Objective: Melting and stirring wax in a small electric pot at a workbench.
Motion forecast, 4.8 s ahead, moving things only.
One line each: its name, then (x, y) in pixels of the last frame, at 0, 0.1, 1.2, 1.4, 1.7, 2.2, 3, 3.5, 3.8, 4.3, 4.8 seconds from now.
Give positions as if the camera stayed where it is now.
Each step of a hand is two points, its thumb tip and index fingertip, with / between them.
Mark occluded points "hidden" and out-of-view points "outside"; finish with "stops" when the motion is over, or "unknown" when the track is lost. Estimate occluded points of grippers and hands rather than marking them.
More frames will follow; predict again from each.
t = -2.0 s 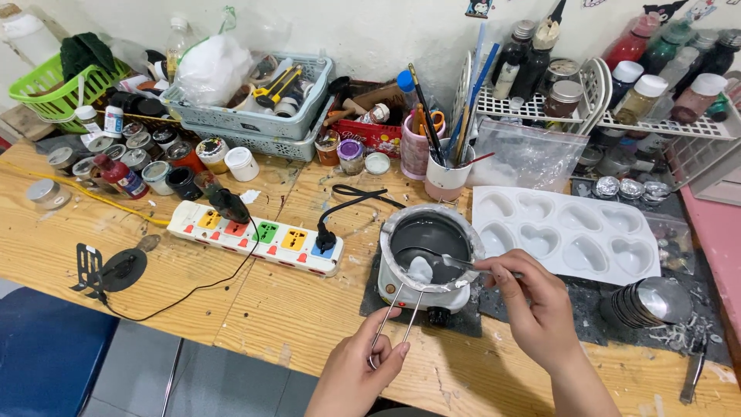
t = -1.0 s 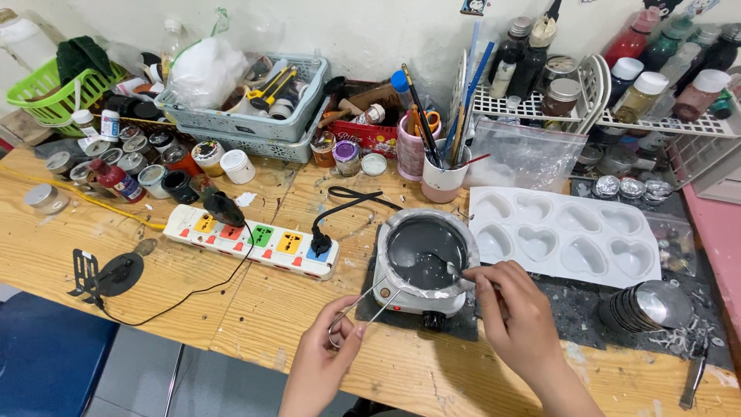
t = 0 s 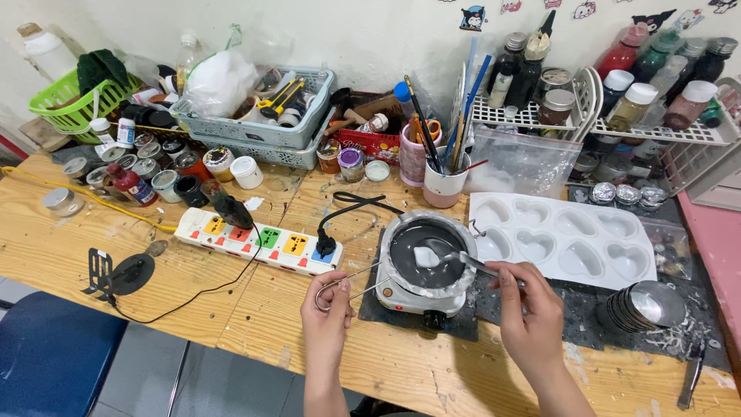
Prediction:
metal spoon: (469, 261) (473, 257) (466, 263) (468, 249) (452, 265) (455, 268) (463, 270) (466, 270) (466, 275) (450, 263) (442, 258)
right hand: (501, 274)/(491, 265) (502, 275)/(491, 264) (505, 278)/(492, 270) (488, 272)/(477, 259) (473, 268)/(461, 262) (498, 269)/(483, 262) (512, 263)/(495, 262) (519, 265)/(501, 264) (515, 281)/(499, 276) (492, 273)/(479, 266) (479, 261)/(463, 256)

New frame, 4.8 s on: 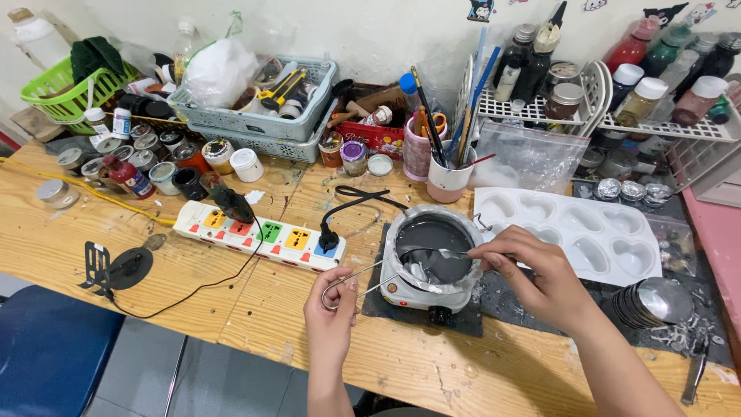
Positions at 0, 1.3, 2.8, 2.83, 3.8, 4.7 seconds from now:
metal spoon: (452, 255) (479, 257) (523, 256) (512, 255) (465, 271) (473, 256)
left hand: (356, 282)/(352, 272) (358, 282)/(354, 272) (358, 293)/(354, 283) (359, 294)/(355, 283) (365, 299)/(362, 286) (366, 300)/(361, 287)
right hand: (490, 258)/(474, 253) (539, 251)/(519, 251) (589, 295)/(580, 279) (562, 285)/(554, 269) (513, 275)/(495, 271) (526, 251)/(507, 253)

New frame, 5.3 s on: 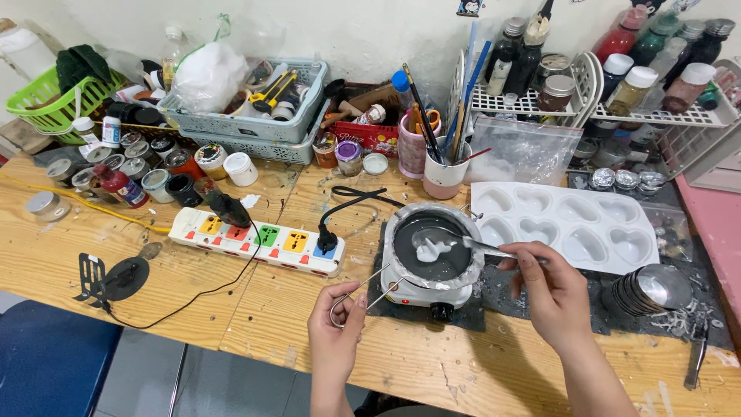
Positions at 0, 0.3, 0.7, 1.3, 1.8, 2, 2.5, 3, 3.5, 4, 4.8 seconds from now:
metal spoon: (475, 244) (477, 245) (464, 260) (471, 235) (452, 220) (463, 230) (465, 241) (463, 259) (436, 265) (455, 227) (433, 286)
left hand: (365, 299)/(359, 287) (365, 299)/(359, 286) (365, 300)/(360, 287) (369, 301)/(362, 288) (371, 301)/(362, 286) (370, 301)/(361, 287) (372, 303)/(363, 289) (368, 299)/(358, 286) (367, 297)/(359, 286) (345, 278)/(351, 272) (346, 268)/(352, 265)
right hand: (523, 256)/(507, 250) (502, 271)/(489, 255) (502, 254)/(485, 255) (497, 261)/(484, 246) (510, 236)/(469, 225) (511, 247)/(478, 236) (499, 257)/(486, 244) (480, 283)/(483, 271) (453, 269)/(454, 263) (460, 219)/(460, 206) (471, 294)/(445, 293)

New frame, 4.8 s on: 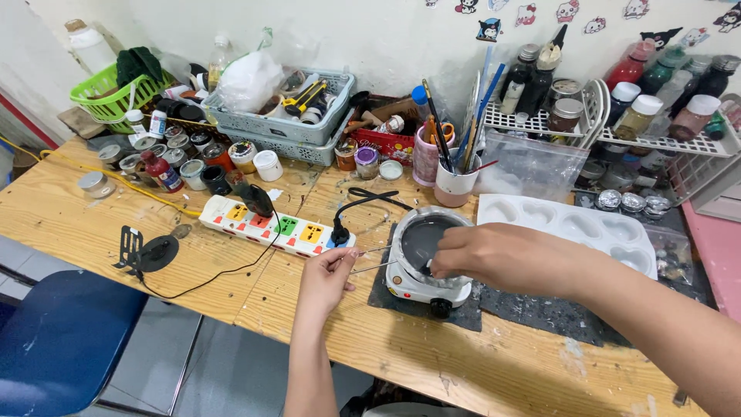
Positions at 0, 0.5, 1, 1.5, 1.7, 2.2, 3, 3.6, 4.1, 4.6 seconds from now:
metal spoon: (431, 265) (449, 223) (473, 236) (454, 253) (453, 241) (463, 245) (474, 245) (469, 245) (471, 262) (467, 260)
left hand: (356, 253)/(361, 253) (357, 253)/(362, 253) (356, 258)/(363, 260) (359, 263)/(363, 268) (362, 268)/(364, 274) (375, 294)/(377, 299) (423, 329)/(426, 324) (423, 337)/(427, 331) stops
right hand: (464, 275)/(442, 272) (475, 229)/(457, 225) (504, 243)/(489, 233) (479, 242)/(473, 253) (477, 227)/(465, 240) (491, 236)/(483, 235) (495, 244)/(504, 245) (508, 235)/(502, 252) (495, 261)/(499, 260) (508, 248)/(501, 264)

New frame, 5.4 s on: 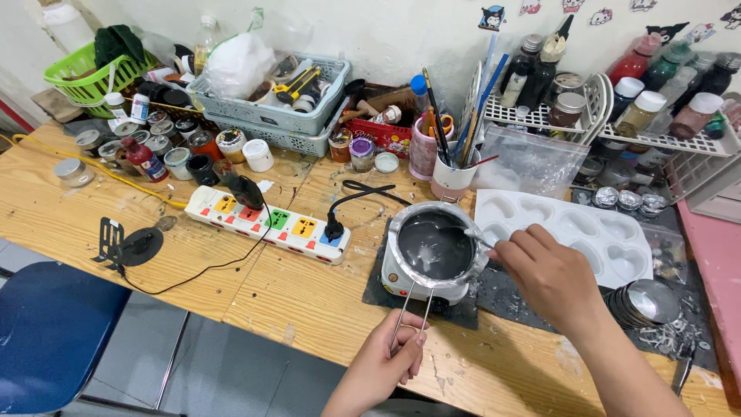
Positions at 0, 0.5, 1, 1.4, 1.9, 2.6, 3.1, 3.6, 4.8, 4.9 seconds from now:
metal spoon: (474, 236) (462, 256) (476, 245) (471, 258) (460, 249) (461, 256) (473, 237) (464, 266) (477, 257) (474, 265)
right hand: (499, 251)/(511, 251) (501, 254)/(495, 268) (525, 251)/(524, 257) (491, 258)/(496, 263) (508, 243)/(495, 259) (493, 251)/(488, 257) (522, 233)/(516, 244) (487, 266)/(489, 269) (495, 264)/(510, 270) (495, 266)/(507, 274)

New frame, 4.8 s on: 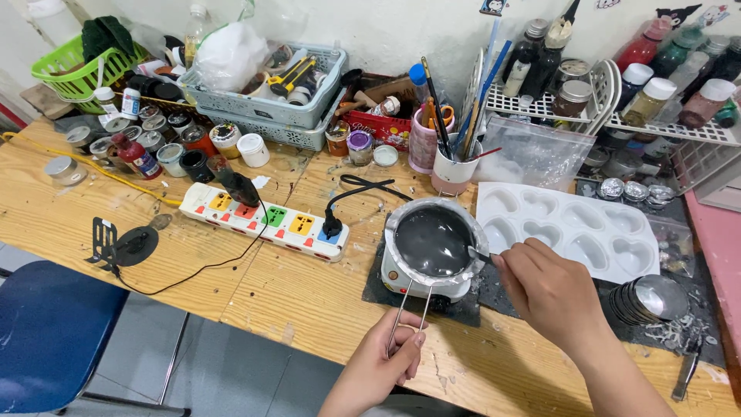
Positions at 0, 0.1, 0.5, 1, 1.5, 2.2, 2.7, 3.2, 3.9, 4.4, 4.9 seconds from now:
right hand: (497, 262)/(512, 269) (496, 264)/(509, 272) (514, 255)/(505, 273) (530, 270)/(524, 275) (537, 270)/(528, 272) (537, 273)/(527, 280) (534, 280)/(529, 285) (532, 284)/(527, 286) (533, 256)/(518, 272) (541, 255)/(527, 274) (505, 265)/(511, 263)

